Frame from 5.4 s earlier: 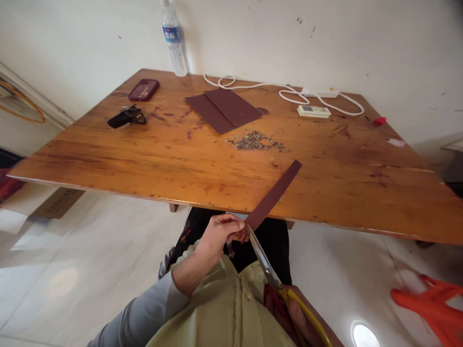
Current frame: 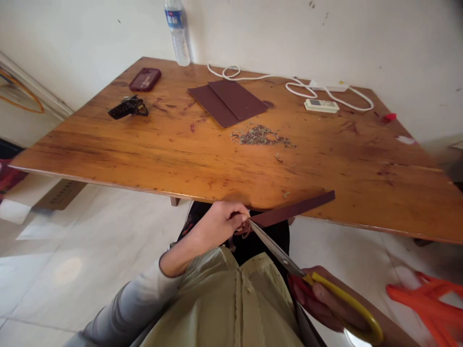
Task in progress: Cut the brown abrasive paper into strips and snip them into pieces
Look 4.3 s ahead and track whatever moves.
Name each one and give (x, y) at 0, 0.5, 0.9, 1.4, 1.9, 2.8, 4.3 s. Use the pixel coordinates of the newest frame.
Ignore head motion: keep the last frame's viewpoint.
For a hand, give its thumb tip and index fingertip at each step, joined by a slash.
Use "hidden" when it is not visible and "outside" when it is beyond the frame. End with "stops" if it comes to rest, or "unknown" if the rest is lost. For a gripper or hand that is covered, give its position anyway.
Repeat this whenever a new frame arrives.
brown abrasive paper strip: (289, 211) (298, 184) (299, 184) (296, 183) (298, 185) (300, 188) (298, 191)
scissors with red and yellow handles: (299, 274) (301, 236) (299, 234) (298, 232) (303, 231) hidden (289, 232)
left hand: (241, 217)/(245, 225) (262, 185)/(259, 192) (261, 185)/(260, 190) (256, 183)/(258, 190) (256, 184)/(258, 190) (253, 186)/(258, 193) (243, 179)/(249, 186)
right hand: (314, 282)/(301, 297) (309, 238)/(302, 266) unknown

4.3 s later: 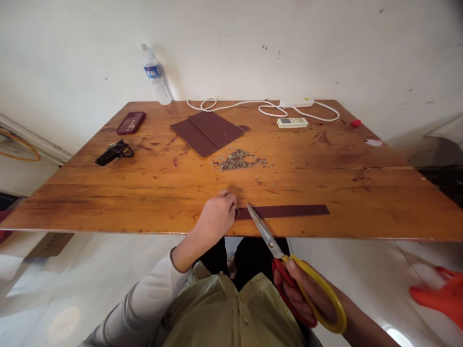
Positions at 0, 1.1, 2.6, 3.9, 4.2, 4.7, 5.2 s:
brown abrasive paper strip: (281, 211) (282, 211) (281, 210) (274, 202) (257, 163) (243, 168) (242, 178)
scissors with red and yellow handles: (279, 255) (274, 257) (278, 253) (290, 233) (287, 219) (270, 206) (276, 204)
left hand: (228, 206)/(234, 212) (230, 208)/(235, 213) (229, 199)/(232, 202) (240, 207)/(246, 207) (239, 198)/(233, 195) (245, 200)/(236, 198) (248, 202)/(237, 200)
right hand: (280, 259)/(280, 290) (281, 248)/(287, 302) (290, 246)/(279, 292) (305, 240)/(275, 266) (267, 225)/(265, 239) (244, 215)/(254, 232) (253, 210)/(260, 227)

